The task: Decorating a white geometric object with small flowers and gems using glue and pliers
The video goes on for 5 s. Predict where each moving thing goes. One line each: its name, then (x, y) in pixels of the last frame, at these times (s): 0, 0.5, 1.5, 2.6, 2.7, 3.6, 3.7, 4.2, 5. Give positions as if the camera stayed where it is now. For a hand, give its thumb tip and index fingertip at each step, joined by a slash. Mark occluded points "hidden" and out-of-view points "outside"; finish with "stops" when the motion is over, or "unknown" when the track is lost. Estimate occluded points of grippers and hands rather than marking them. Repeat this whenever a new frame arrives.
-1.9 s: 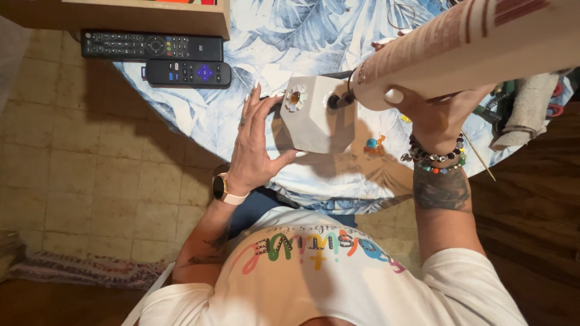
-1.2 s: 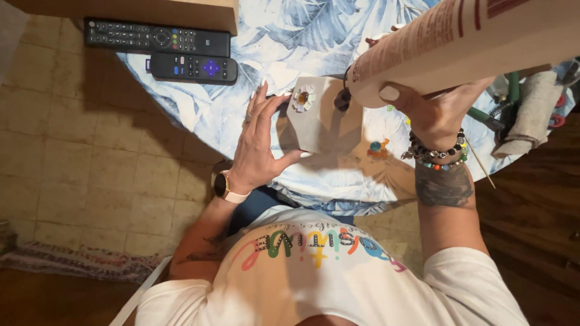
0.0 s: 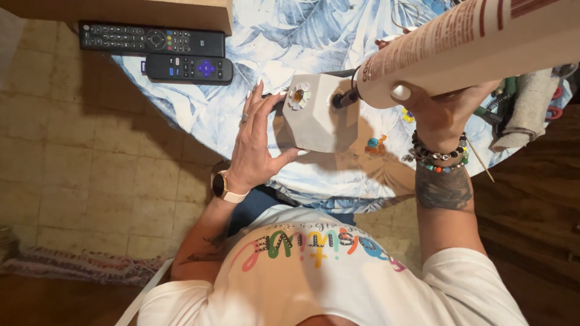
white glue bottle with brown nozzle: (467, 53) (472, 65) (460, 80) outside outside outside stops
left hand: (303, 147)/(278, 96) (302, 148)/(279, 98) (306, 154)/(280, 97) (302, 143)/(278, 90) (303, 143)/(280, 91) (309, 147)/(277, 87) (310, 149)/(275, 85) (324, 149)/(286, 85) (324, 147)/(283, 73)
right hand: (400, 83)/(487, 37) (402, 99)/(483, 57) (374, 123)/(402, 67) (331, 5)/outside (332, 13)/outside (355, 131)/(361, 96) (364, 126)/(370, 84) (359, 141)/(348, 95) (350, 140)/(341, 99)

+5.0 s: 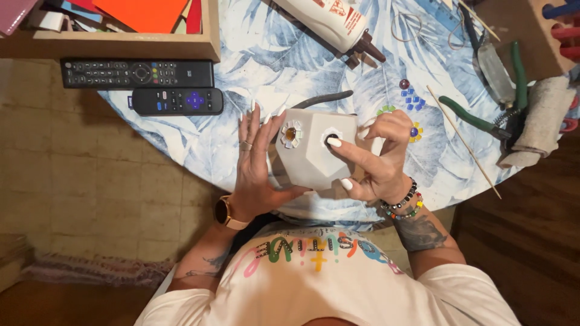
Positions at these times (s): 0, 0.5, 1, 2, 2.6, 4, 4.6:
small green glass tile: hidden hidden hidden hidden hidden (376, 126) (339, 158)
left hand: (319, 191)/(272, 118) (318, 192)/(273, 119) (318, 195)/(274, 119) (315, 197)/(275, 124) (312, 197)/(275, 126) (304, 198)/(278, 130) (301, 201)/(276, 132)
right hand: (344, 188)/(335, 144) (344, 185)/(337, 144) (350, 197)/(389, 109) (380, 127)/(393, 122) (380, 125)/(388, 123) (378, 125)/(388, 125) (341, 158)/(352, 156)

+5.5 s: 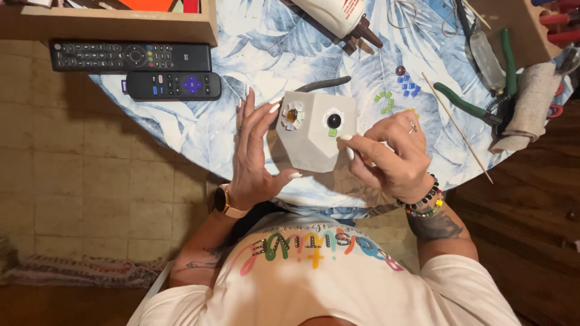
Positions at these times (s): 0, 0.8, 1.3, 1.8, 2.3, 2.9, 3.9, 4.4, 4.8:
small green glass tile: hidden hidden (379, 99) (368, 118) (343, 131) stops
left hand: (303, 179)/(276, 111) (297, 176)/(277, 111) (313, 200)/(277, 132) (317, 196)/(317, 164) (315, 193)/(307, 150) (314, 198)/(304, 157) (312, 197)/(303, 154) (311, 195)/(302, 151) (310, 197)/(294, 151)
right hand: (354, 140)/(348, 140) (408, 112)/(405, 103) (380, 103)/(386, 96) (370, 119)/(376, 114) (347, 129)/(351, 128) (348, 130)/(352, 128) (351, 128)/(353, 126) (357, 130)/(354, 126) (360, 132)/(352, 131)

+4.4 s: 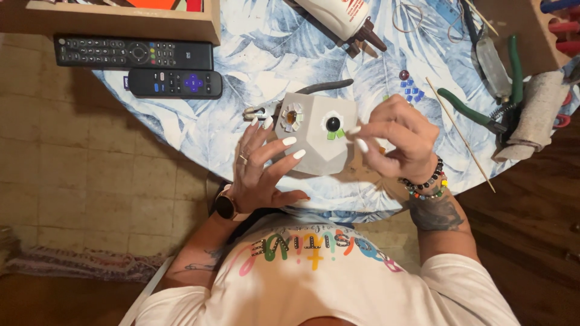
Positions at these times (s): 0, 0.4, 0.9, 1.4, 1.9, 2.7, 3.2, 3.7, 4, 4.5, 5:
small green glass tile: hidden hidden hidden hidden hidden (387, 115) (386, 114) (385, 114) (383, 114) (346, 120) (342, 119)
left hand: (308, 200)/(301, 155) (307, 203)/(293, 156) (308, 205)/(297, 160) (307, 206)/(294, 158) (306, 205)/(293, 157) (307, 202)/(294, 150) (304, 201)/(291, 148) (304, 197)/(291, 145) (304, 203)/(291, 150) (306, 185)/(303, 166) (303, 183)/(301, 158)
right hand: (357, 137)/(354, 132) (361, 138)/(352, 137) (368, 145)/(355, 138) (362, 140)/(350, 137) (410, 121)/(399, 113) (391, 119)/(394, 113) (393, 118)/(395, 108) (386, 116)/(393, 111) (387, 117)/(393, 111) (351, 121)/(354, 114) (353, 122)/(354, 112)

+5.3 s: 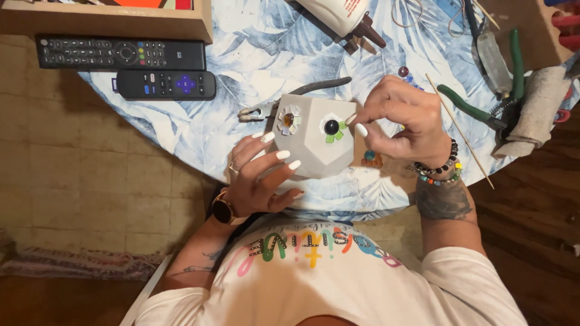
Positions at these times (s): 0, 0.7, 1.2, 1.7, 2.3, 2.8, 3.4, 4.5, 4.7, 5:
small green glass tile: hidden hidden hidden (392, 97) (387, 98) (385, 100) (371, 136) (321, 151) stops
left hand: (301, 193)/(298, 164) (300, 200)/(289, 163) (299, 200)/(290, 161) (302, 202)/(290, 162) (300, 203)/(289, 162) stops
right hand: (357, 122)/(355, 120) (365, 128)/(361, 128) (362, 130)/(353, 129) (405, 106)/(404, 96) (386, 104)/(394, 94) (387, 103)/(394, 100) (372, 136)/(379, 135) (323, 158)/(327, 146) (323, 156)/(329, 146) (319, 156)/(324, 148)

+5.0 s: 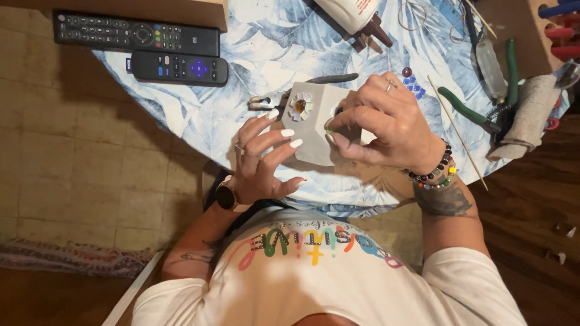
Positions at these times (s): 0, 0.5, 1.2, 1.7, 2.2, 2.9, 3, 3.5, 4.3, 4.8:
left hand: (306, 185)/(299, 145) (318, 188)/(312, 140) (324, 146)/(321, 130) (327, 163)/(318, 125) (329, 163)/(320, 122) (323, 173)/(315, 131) (320, 175)/(312, 131) (314, 174)/(304, 134) (316, 175)/(309, 132) (310, 174)/(302, 130)
right hand: (328, 133)/(333, 126) (349, 145)/(347, 144) (365, 139)/(358, 133) (351, 142)/(339, 136) (352, 138)/(339, 130) (338, 130)/(345, 124) (334, 129)/(342, 122) (329, 127)/(335, 123) (326, 125)/(332, 120) (334, 123)/(346, 109)

